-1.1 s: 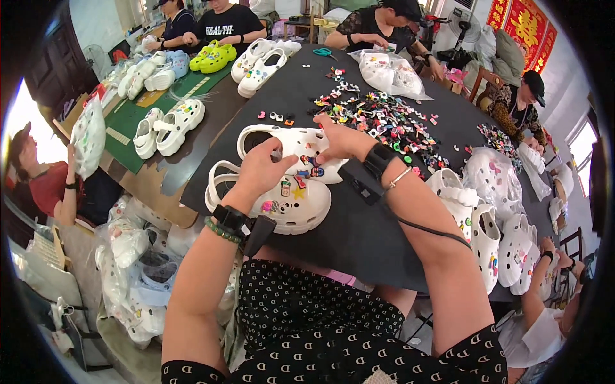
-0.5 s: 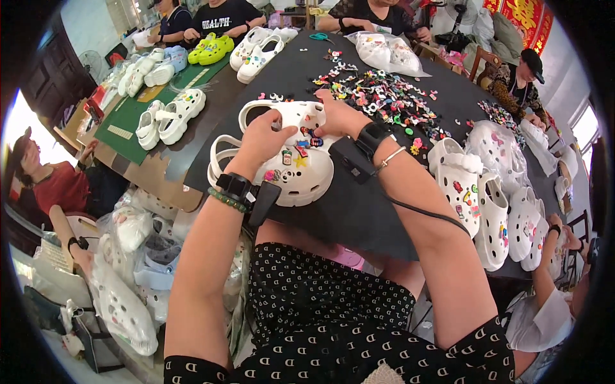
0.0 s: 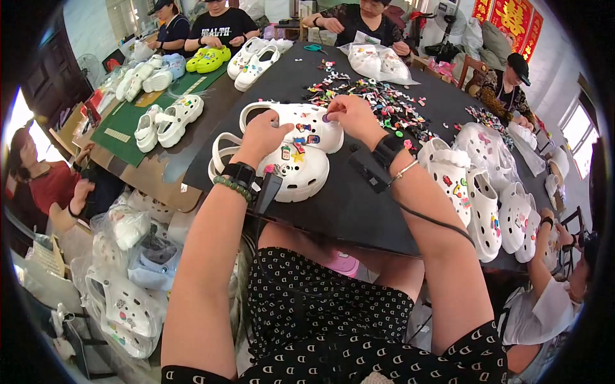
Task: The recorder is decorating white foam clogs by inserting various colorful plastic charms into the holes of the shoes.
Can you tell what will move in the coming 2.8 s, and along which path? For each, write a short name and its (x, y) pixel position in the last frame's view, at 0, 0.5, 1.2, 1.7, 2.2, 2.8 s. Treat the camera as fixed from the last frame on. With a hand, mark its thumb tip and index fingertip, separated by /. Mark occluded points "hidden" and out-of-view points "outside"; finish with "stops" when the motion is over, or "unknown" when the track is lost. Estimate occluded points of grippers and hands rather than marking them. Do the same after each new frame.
white foam clog with blue and red charms: (296, 125) (292, 122) (294, 127) (297, 125) (291, 127) (284, 131)
small purple charm: (326, 118) (310, 122) (310, 128) (310, 117) stops
left hand: (291, 127)/(275, 127) (292, 129)/(278, 127) (296, 130)/(284, 125) (292, 125)/(277, 125) (252, 151)/(262, 128) (246, 151)/(248, 143)
right hand: (325, 120)/(328, 114) (317, 127)/(313, 110) (321, 130)/(309, 97) (343, 175)/(354, 148) (352, 197)/(357, 182) (351, 198)/(355, 184)

